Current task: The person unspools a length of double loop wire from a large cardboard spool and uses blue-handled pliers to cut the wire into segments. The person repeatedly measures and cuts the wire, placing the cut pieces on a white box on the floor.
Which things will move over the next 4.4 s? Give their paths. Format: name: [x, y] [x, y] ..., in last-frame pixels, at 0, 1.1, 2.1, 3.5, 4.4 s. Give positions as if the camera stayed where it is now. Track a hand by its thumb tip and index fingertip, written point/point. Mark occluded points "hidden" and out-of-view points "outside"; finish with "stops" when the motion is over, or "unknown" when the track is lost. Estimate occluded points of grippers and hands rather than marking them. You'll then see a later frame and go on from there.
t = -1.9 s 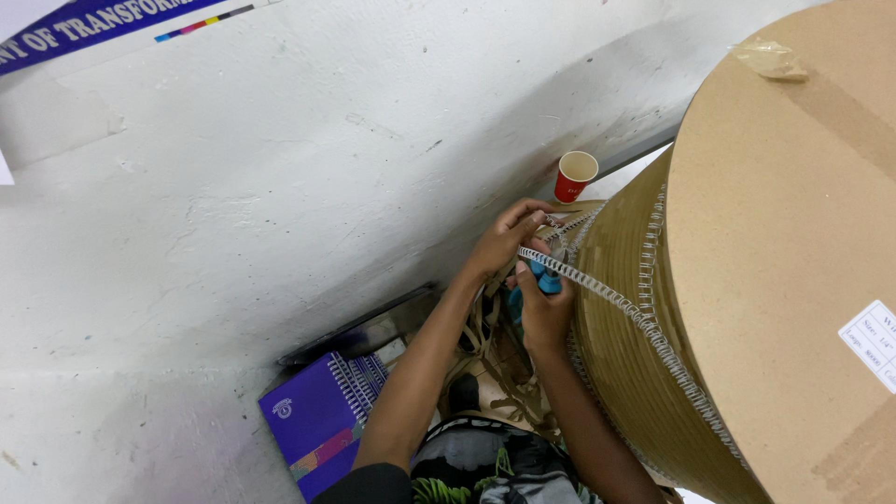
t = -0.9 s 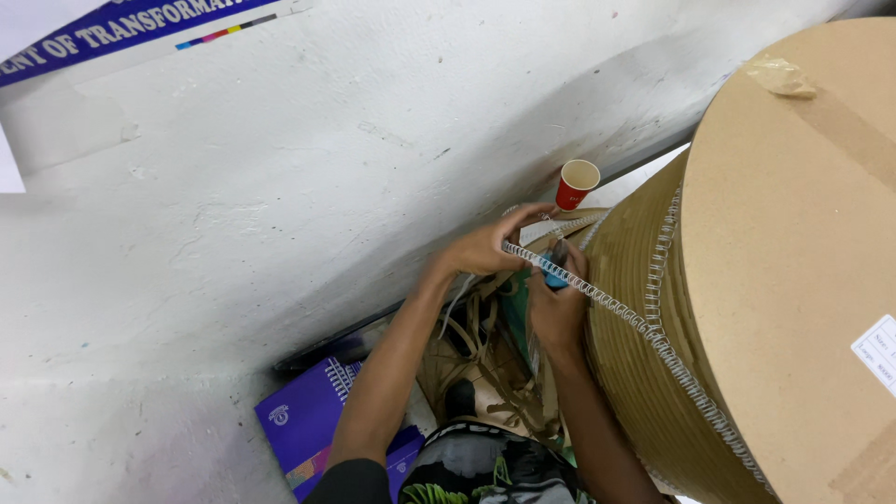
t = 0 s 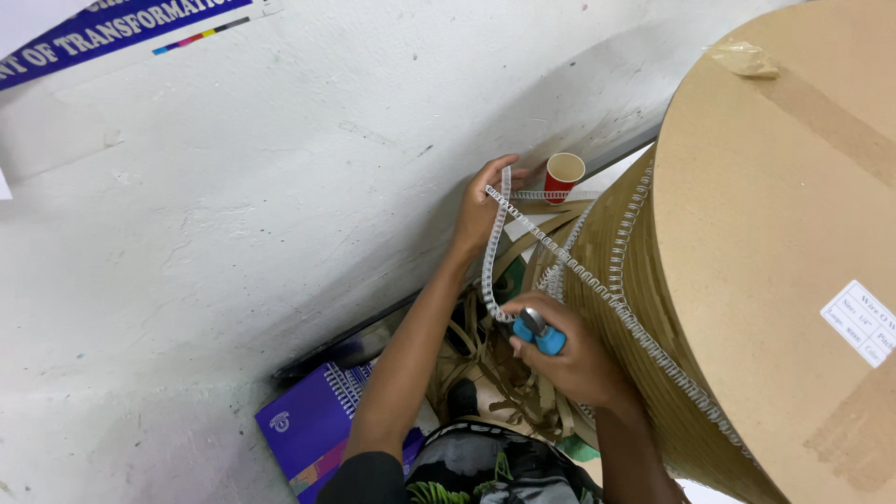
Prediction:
blue-handled pliers: [539, 332] [516, 283] [525, 361] [503, 366] [569, 299]
long strand of double loop wire: [491, 259] [519, 222] [498, 239] [499, 303] [537, 266]
left hand: [504, 182]/[514, 152] [524, 190]/[543, 182] [531, 176]/[550, 176] [539, 208]/[551, 196] [540, 248]/[527, 275]
right hand: [514, 342]/[500, 307] [494, 287]/[503, 242] [492, 365]/[485, 320] [479, 388]/[467, 358] [538, 282]/[558, 248]

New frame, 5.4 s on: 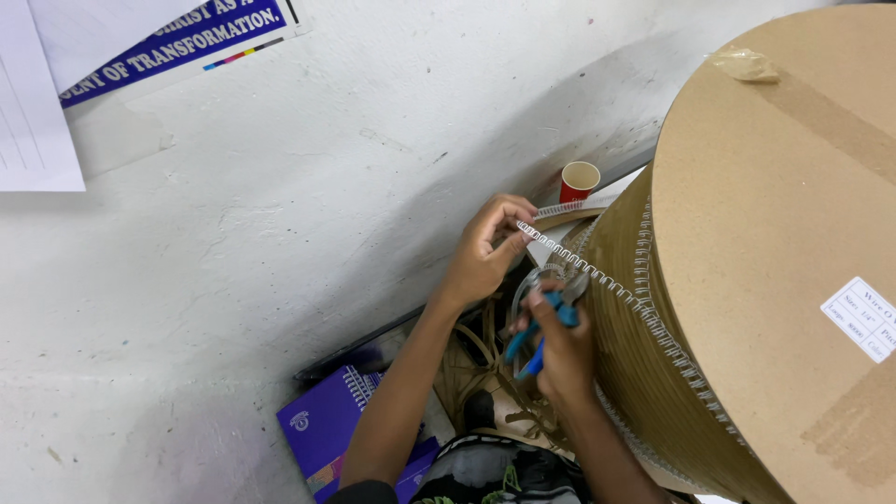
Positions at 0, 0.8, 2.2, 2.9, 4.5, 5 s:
blue-handled pliers: [554, 315] [542, 345] [527, 328] [516, 366] outside [558, 408]
long strand of double loop wire: [525, 287] [552, 273] [540, 281] [538, 309] [564, 317] [547, 328]
left hand: [536, 231]/[532, 221] [557, 234]/[564, 229] [528, 274]/[544, 269] [552, 304]/[562, 296] [557, 303]/[562, 297] [536, 318]/[549, 314]
right hand: [537, 294]/[539, 286] [518, 346]/[523, 323] [509, 312]/[521, 297] [494, 366]/[504, 332] outside [538, 409]/[563, 353]

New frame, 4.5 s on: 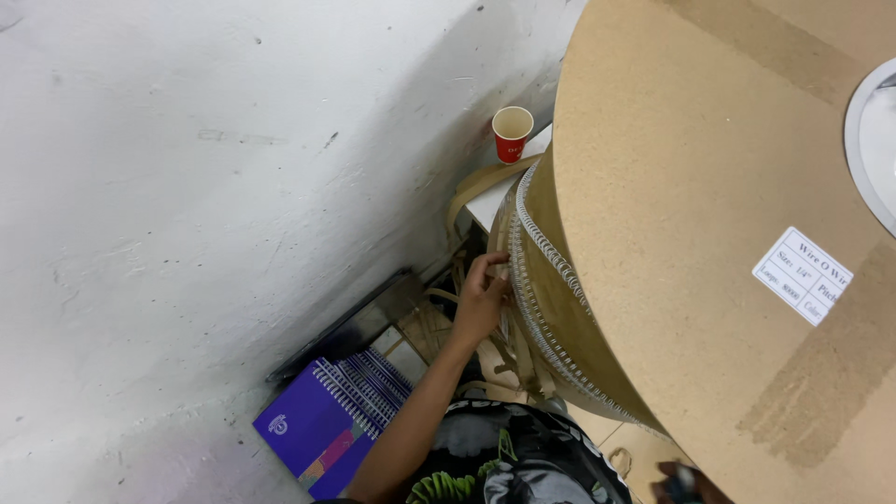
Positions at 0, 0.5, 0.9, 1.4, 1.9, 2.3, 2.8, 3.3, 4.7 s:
blue-handled pliers: [680, 484] [521, 376] [503, 330] [532, 397] [684, 456] [756, 441] outside outside outside
long strand of double loop wire: [515, 280] [501, 294] [502, 287] [508, 338] [578, 459] [709, 415] [824, 460] [757, 417] [893, 445]
left hand: [505, 268]/[512, 258] [488, 286]/[501, 279] [496, 281]/[504, 280] [496, 336]/[509, 335] [562, 459]/[559, 457] [696, 451]/[702, 471] [717, 373]/[727, 384] [660, 397]/[662, 391] [724, 464]/[744, 487]
right hand: [659, 463]/[671, 481] [501, 380]/[519, 318] [482, 333]/[493, 298] [507, 401]/[529, 346] [654, 442]/[663, 474] [728, 431]/[717, 418] outside outside outside

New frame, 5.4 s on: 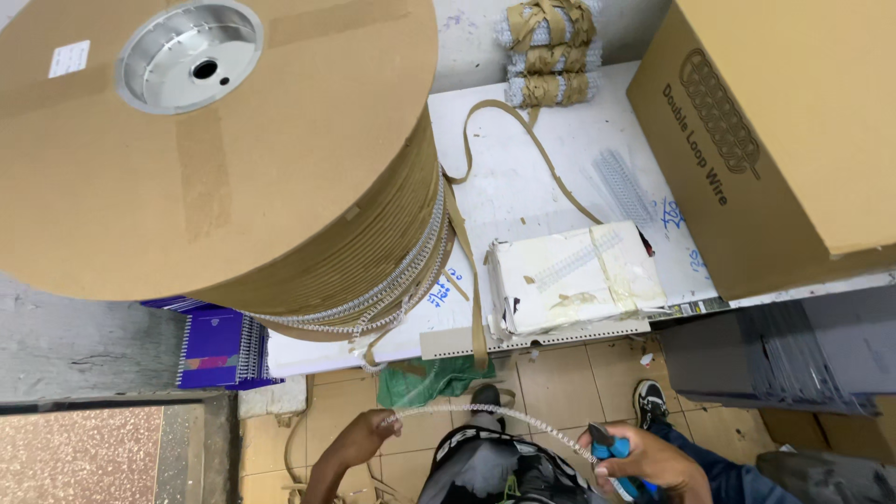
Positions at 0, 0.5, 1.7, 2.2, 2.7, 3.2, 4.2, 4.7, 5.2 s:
blue-handled pliers: [610, 448] [583, 411] [598, 399] [633, 354] [631, 352] [567, 380] [636, 356] [636, 348] [655, 356]
long strand of double loop wire: [483, 409] [455, 410] [565, 367] [548, 369] [533, 349] [533, 367] [540, 392] stops
short wire segment: hidden hidden hidden hidden hidden hidden [584, 341] [583, 340] [595, 357]
left hand: [402, 419]/[398, 436] [433, 405]/[437, 429] [569, 368]/[570, 389] [547, 377]/[538, 393] [533, 348]/[524, 375] [533, 354]/[546, 357] [545, 351]/[544, 351] [544, 343]/[543, 344] [556, 361]/[561, 363]
right hand: [598, 459]/[577, 444] [566, 427]/[554, 416] [584, 388]/[581, 402] [618, 333]/[627, 341] [619, 331]/[622, 338] [553, 390]/[553, 379] [632, 331]/[627, 343] [623, 326]/[627, 337] [636, 343]/[634, 341]

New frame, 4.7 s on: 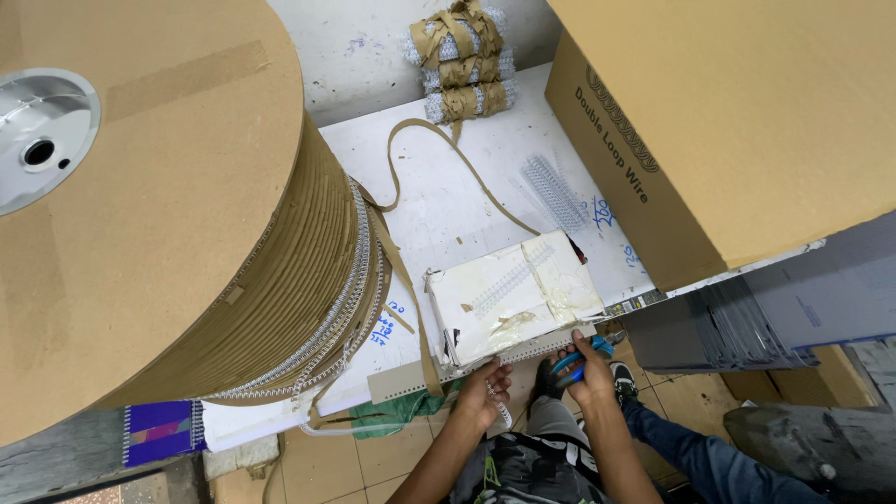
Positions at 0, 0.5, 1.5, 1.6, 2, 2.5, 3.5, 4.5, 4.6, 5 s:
blue-handled pliers: [588, 350] [607, 355] [571, 309] [543, 354] [593, 350] [592, 349] [510, 383] [612, 334] [607, 318] [577, 298]
long strand of double loop wire: [501, 407] [496, 411] [501, 391] [519, 390] [515, 388] [488, 371] [495, 406] [493, 392] stops
short wire segment: [536, 350] [550, 365] [509, 287] [509, 287] hidden hidden hidden hidden hidden hidden
short wire segment: hidden hidden hidden hidden hidden hidden hidden [553, 347] [540, 329] [517, 290]
left hand: [499, 359]/[499, 360] [511, 379]/[516, 379] [512, 336]/[523, 329] [515, 341]/[548, 351] [529, 390]/[525, 405] [492, 364]/[491, 394] [501, 360]/[504, 372] [519, 364]/[524, 358] [507, 341]/[511, 332] [499, 327]/[497, 312]
right hand: [573, 329]/[578, 340] [587, 345]/[586, 342] [542, 319]/[541, 320] [522, 381]/[525, 383] [569, 338]/[578, 347] [571, 336]/[586, 345] [496, 394]/[513, 406] [589, 320]/[597, 323] [584, 303]/[578, 305] [560, 289]/[551, 282]

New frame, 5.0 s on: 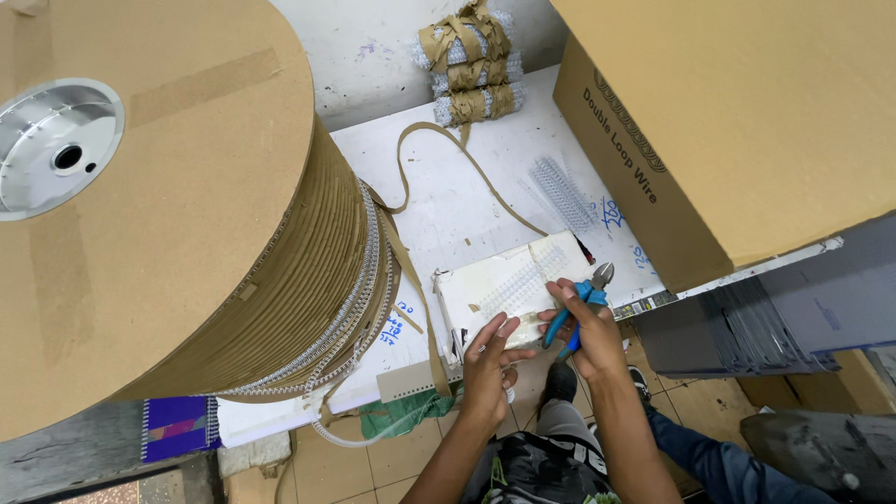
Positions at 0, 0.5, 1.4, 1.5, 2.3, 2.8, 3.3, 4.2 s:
blue-handled pliers: [584, 298] [553, 369] [598, 352] [599, 351] [523, 382] [520, 388] [591, 356] [578, 304]
long strand of double loop wire: [504, 389] [519, 402] [501, 378] [497, 373] [501, 408] [508, 412] [512, 414] [489, 360]
short wire segment: hidden hidden hidden hidden hidden hidden [548, 349] [525, 299]
left hand: [506, 328]/[504, 313] [517, 340]/[550, 388] [503, 389]/[502, 405] [498, 374]/[502, 398] [502, 372]/[505, 373] [513, 361]/[517, 369] [510, 367]/[508, 367] [506, 334]/[505, 319]
right hand: [566, 289]/[557, 282] [529, 390]/[528, 392] [576, 337]/[590, 347] [577, 336]/[592, 347] [520, 392]/[517, 381] [509, 395]/[518, 410] [575, 332]/[578, 344] [560, 291]/[550, 287]

